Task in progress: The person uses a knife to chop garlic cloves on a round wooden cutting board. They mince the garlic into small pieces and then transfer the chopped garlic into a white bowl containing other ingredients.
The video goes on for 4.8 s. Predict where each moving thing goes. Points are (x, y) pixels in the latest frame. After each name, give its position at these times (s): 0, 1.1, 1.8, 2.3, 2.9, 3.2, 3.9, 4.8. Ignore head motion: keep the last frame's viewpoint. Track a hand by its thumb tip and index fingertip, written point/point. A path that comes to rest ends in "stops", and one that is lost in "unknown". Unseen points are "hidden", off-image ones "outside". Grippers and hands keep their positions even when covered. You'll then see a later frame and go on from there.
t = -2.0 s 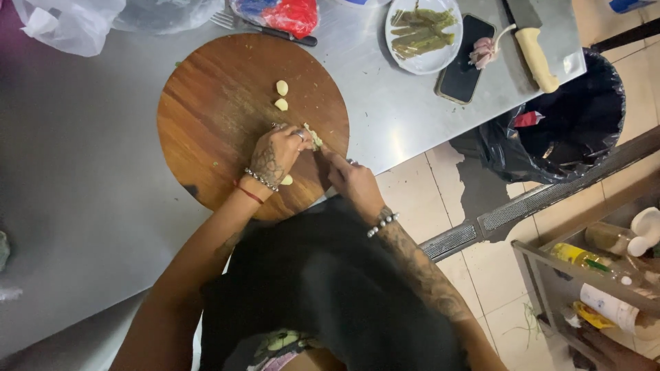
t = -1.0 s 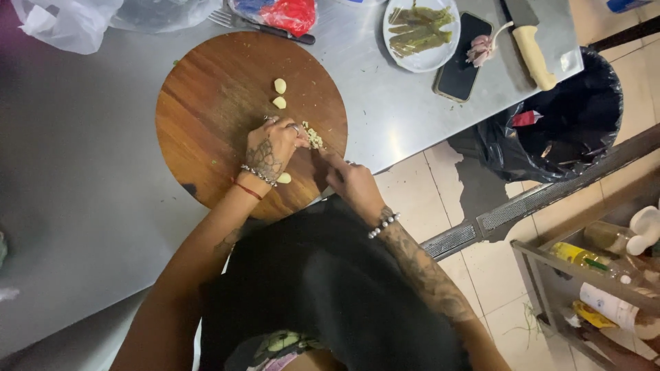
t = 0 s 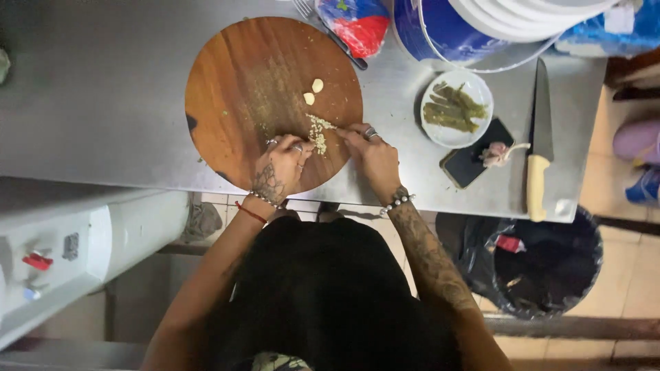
small black-handled knife: (338, 130) (334, 155) (335, 150) (334, 154) (342, 152) (336, 158) (331, 152) (336, 153)
left hand: (311, 154)/(304, 157) (309, 150)/(303, 147) (306, 142)/(301, 151) (304, 148)/(301, 154) (309, 157)/(303, 141) (311, 152)/(306, 152) stops
right hand: (342, 139)/(336, 132) (343, 172)/(332, 155) (342, 167)/(330, 155) (340, 167)/(332, 161) (349, 168)/(338, 154) (344, 175)/(334, 160) (336, 167)/(327, 155) (343, 169)/(338, 160)

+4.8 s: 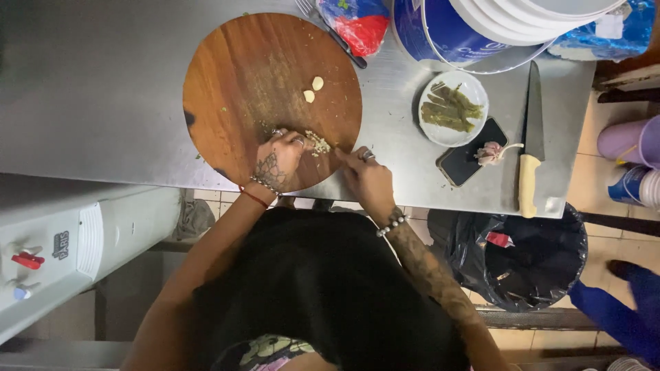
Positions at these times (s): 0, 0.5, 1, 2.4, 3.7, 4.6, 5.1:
small black-handled knife: (335, 150) (330, 143) (350, 147) (335, 166) outside outside (370, 150)
left hand: (307, 149)/(300, 152) (299, 149)/(295, 141) (309, 146)/(306, 142) (319, 159)/(309, 156) outside outside unknown
right hand: (342, 166)/(336, 158) (341, 156)/(329, 146) (355, 156)/(357, 151) (333, 170)/(336, 167) outside outside (382, 148)/(378, 143)

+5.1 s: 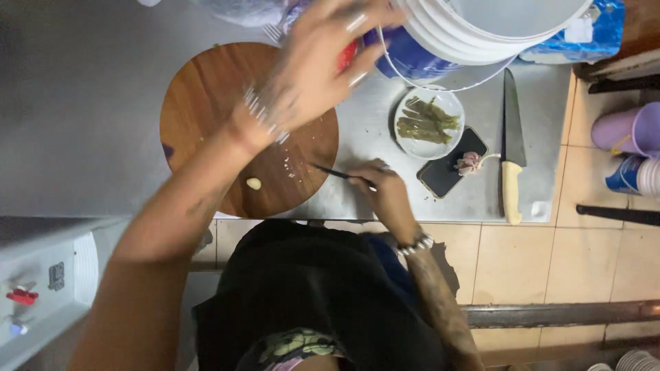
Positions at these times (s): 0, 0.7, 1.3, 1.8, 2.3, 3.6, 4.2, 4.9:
small black-handled knife: (340, 174) (321, 176) (332, 177) (561, 102) (461, 175) (310, 179) stops
peeled garlic clove: (254, 183) (254, 183) (254, 183) (254, 183) (254, 183) (301, 171) stops
right hand: (351, 172)/(348, 168) (330, 178)/(322, 174) (336, 180)/(330, 173) (556, 127)/(572, 112) (462, 194)/(471, 177) (330, 199)/(313, 183) stops

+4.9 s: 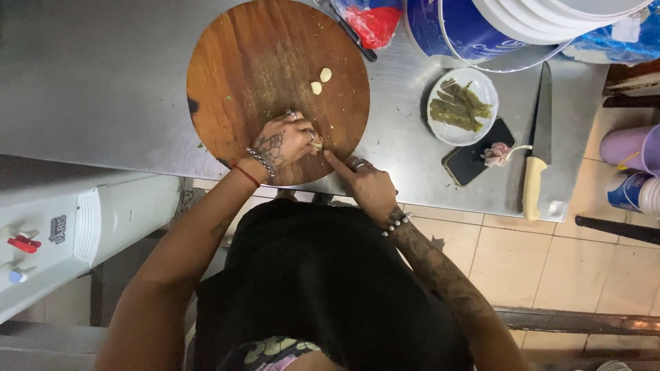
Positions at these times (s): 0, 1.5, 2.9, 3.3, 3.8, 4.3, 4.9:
small black-handled knife: (327, 153) (329, 149) (330, 150) (330, 151) (332, 151) (331, 151) (347, 159)
right hand: (349, 171)/(327, 154) (351, 167)/(331, 151) (353, 170)/(333, 155) (349, 169)/(330, 154) (351, 170)/(330, 153) (351, 170)/(331, 156) (371, 174)/(348, 163)

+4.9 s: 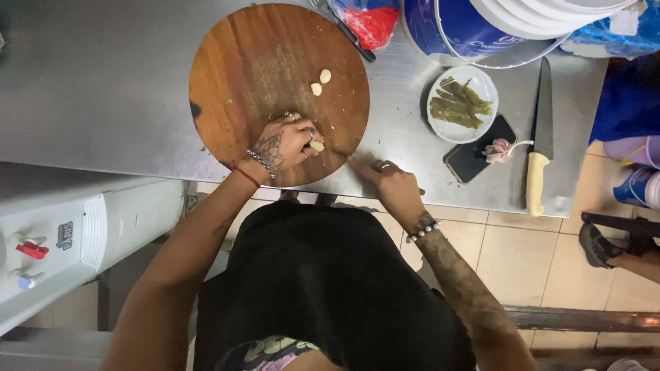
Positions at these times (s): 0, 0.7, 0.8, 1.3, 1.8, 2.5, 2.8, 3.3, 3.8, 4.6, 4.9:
small black-handled knife: (349, 158) (346, 154) (343, 149) (331, 143) (344, 137) (333, 144) (333, 145) (334, 144) (333, 143) (334, 146) (340, 146)
right hand: (372, 171)/(349, 161) (333, 165)/(349, 155) (328, 157)/(340, 151) (317, 153)/(334, 161) (345, 149)/(349, 145) (360, 158)/(336, 147) (356, 161)/(334, 149) (360, 161)/(336, 149) (357, 157)/(335, 146) (358, 158)/(338, 150) (357, 158)/(342, 152)

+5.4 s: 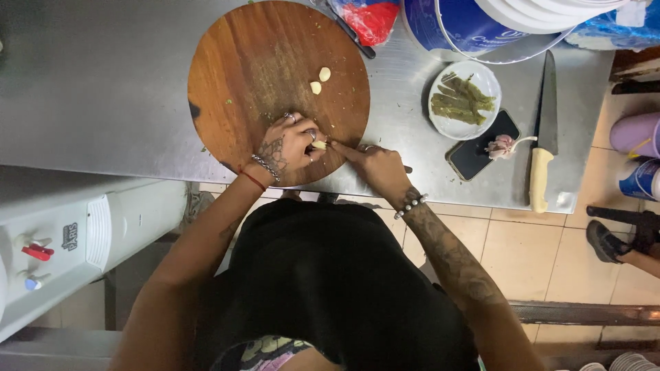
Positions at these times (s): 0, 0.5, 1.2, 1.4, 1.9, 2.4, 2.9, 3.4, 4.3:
small black-handled knife: (334, 144) (340, 148) (351, 158) (355, 148) (337, 128) (328, 130) (328, 130) (341, 122) (345, 148)
left hand: (321, 149)/(315, 143) (323, 149)/(318, 143) (318, 148)/(311, 137) (316, 148)/(313, 136) (319, 145)/(314, 137) (313, 143)/(307, 142) (315, 142)/(306, 137) (312, 136)/(310, 138) (320, 145)/(310, 137)
right hand: (357, 159)/(336, 147) (365, 162)/(348, 154) (360, 173)/(349, 155) (363, 164)/(357, 141) (326, 145)/(334, 136) (321, 141)/(324, 138) (318, 141)/(329, 137) (331, 133)/(341, 134) (364, 165)/(348, 150)

